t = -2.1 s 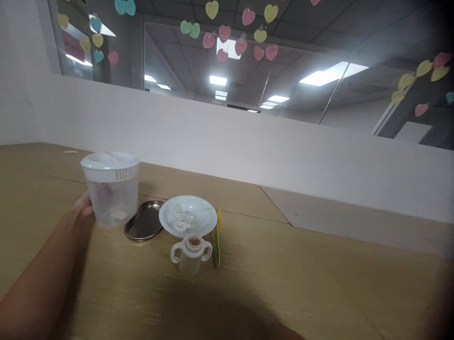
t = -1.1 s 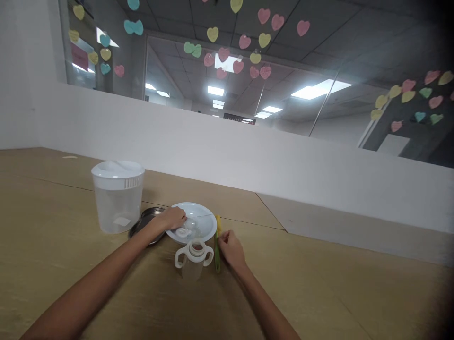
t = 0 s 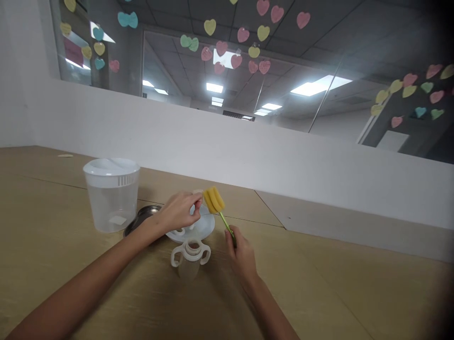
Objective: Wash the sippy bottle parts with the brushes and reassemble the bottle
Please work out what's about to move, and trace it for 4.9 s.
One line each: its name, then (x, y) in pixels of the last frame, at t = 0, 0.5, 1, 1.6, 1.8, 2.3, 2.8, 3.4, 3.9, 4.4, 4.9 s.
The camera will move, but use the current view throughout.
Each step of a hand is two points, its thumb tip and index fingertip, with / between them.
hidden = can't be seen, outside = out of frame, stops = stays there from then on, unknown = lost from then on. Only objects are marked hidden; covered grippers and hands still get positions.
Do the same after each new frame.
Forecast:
left hand: (195, 209)/(198, 209) (199, 201)/(198, 192) (193, 192)/(200, 190) (201, 200)/(199, 206) (201, 202)/(199, 206) (200, 197)/(198, 203) (203, 201)/(202, 203) (203, 200)/(203, 207) (201, 200)/(198, 209) (204, 206)/(199, 208) (202, 203)/(198, 205)
right hand: (227, 232)/(223, 231) (223, 234)/(221, 235) (224, 234)/(221, 236) (224, 235)/(221, 237) (223, 235)/(221, 238) (223, 235)/(220, 239) (221, 234)/(219, 242) (220, 235)/(217, 243) (221, 235)/(217, 242) stops

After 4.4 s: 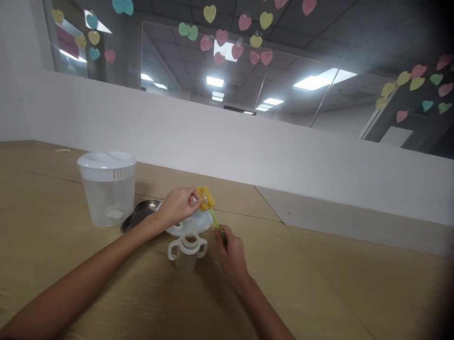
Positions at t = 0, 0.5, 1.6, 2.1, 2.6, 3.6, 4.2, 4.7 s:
yellow sponge brush with green handle: (212, 213) (213, 214) (204, 219) (210, 217) (210, 216) (215, 214) stops
clear straw with disc and white weight: (199, 200) (198, 197) (187, 187) (149, 205) (145, 207) (133, 216) stops
clear dome bottle cap: (185, 219) (185, 219) (185, 219) (185, 219) (185, 219) (206, 191) (180, 175) (155, 201)
left hand: (202, 200)/(197, 202) (200, 197)/(196, 199) (194, 178)/(191, 183) (158, 195)/(155, 195) (166, 199)/(168, 201) (204, 193)/(203, 181) (179, 179)/(183, 167) (150, 206)/(160, 199)

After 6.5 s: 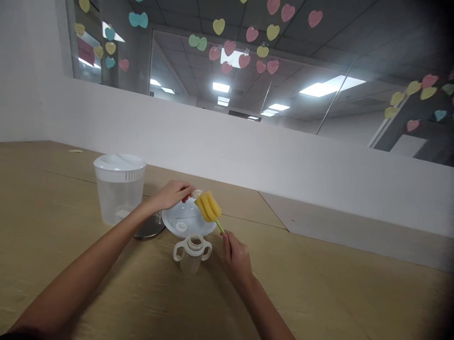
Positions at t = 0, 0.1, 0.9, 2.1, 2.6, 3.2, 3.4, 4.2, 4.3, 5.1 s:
yellow sponge brush with green handle: (216, 220) (217, 220) (219, 219) (218, 219) (217, 224) (217, 218) (219, 216) (218, 216) (223, 215) (222, 234)
clear silicone nipple: (196, 195) (185, 194) (154, 225) (154, 225) (154, 225) (154, 225) (154, 225) hidden hidden hidden
white screw collar ring: (182, 226) (182, 226) (182, 226) (207, 194) (208, 206) (190, 200) (167, 200) (153, 221) stops
left hand: (195, 187)/(188, 200) (185, 187)/(177, 197) (167, 210)/(167, 204) (205, 192)/(205, 193) (208, 215)/(214, 195) (188, 206)/(200, 185) (163, 205)/(175, 194) unknown
right hand: (224, 237)/(218, 237) (225, 236)/(219, 236) (226, 235)/(220, 238) (226, 236)/(220, 238) (223, 238)/(218, 237) (225, 234)/(221, 236) (226, 233)/(222, 236) (226, 233)/(222, 237) (228, 231)/(224, 234) (228, 242)/(227, 243)

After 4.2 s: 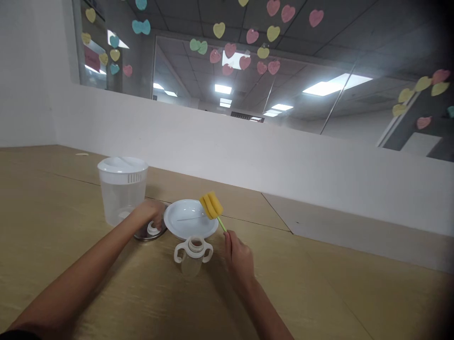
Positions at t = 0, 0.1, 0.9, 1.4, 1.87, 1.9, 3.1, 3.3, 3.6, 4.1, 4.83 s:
yellow sponge brush with green handle: (219, 218) (225, 217) (221, 235) (219, 235) (212, 213) (203, 217) (202, 223) (193, 219) (200, 228) (212, 216) (231, 224)
clear sippy bottle with white handles: (192, 257) (192, 257) (191, 256) (192, 252) (191, 207) (189, 203) (198, 213) (192, 210) (200, 220) (191, 200) (185, 191)
right hand: (227, 234)/(224, 239) (229, 233)/(225, 236) (230, 244)/(228, 245) (227, 244)/(226, 247) (236, 236)/(230, 224) (231, 238)/(225, 225) (220, 235)/(219, 235) (216, 239)/(216, 236) (217, 245)/(222, 250) (241, 222)/(245, 245) (251, 224)/(249, 232)

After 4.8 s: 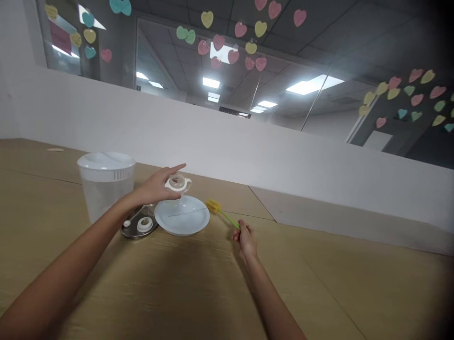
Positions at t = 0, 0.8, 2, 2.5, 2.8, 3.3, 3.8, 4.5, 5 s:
yellow sponge brush with green handle: (224, 216) (210, 232) stops
clear sippy bottle with white handles: (177, 187) (189, 246) (184, 250) stops
clear straw with disc and white weight: (135, 215) (135, 215) hidden hidden (134, 224) (157, 200) (168, 195) (175, 196) (182, 196)
thin wire straw brush: (188, 212) (188, 212) (188, 212) (182, 211) (183, 213) (180, 201) hidden (180, 192) (188, 192)
left hand: (180, 194)/(185, 165) (187, 249)/(211, 217) (152, 213)/(149, 215) (154, 215)/(150, 216) (156, 211)/(153, 209) (158, 195)/(160, 199) (170, 194)/(171, 201) (174, 196)/(171, 201) (186, 196)/(184, 205)
right hand: (240, 216)/(239, 223) (213, 241)/(213, 250) (205, 205)/(207, 204) (206, 207)/(205, 207) (206, 209)/(206, 208) (184, 200)/(182, 202) (222, 182)/(206, 197) (202, 200)/(195, 212) (204, 192)/(196, 205)

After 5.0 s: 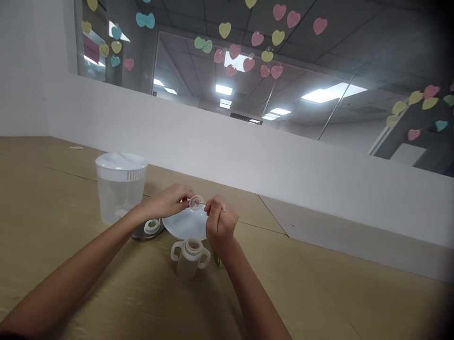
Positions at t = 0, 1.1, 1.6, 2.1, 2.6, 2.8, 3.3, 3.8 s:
clear straw with disc and white weight: (192, 202) (194, 204) (197, 202) (192, 206) (187, 218) (190, 226) (191, 213) (198, 198)
thin wire straw brush: (209, 206) (206, 196) (220, 192) (223, 189) (218, 197) (206, 206) (206, 214) (194, 223)
left hand: (195, 202)/(192, 211) (201, 208)/(199, 212) (201, 203)/(201, 205) (197, 204)/(196, 208) (184, 218)/(189, 220) (185, 227)/(189, 230) (190, 214)/(188, 219) (202, 198)/(199, 204)
right hand: (215, 200)/(205, 213) (205, 190)/(200, 198) (236, 178)/(228, 189) (257, 176)/(243, 188) (224, 183)/(221, 190) (219, 191)/(215, 197) (217, 208)/(214, 206) (216, 186)/(210, 187)

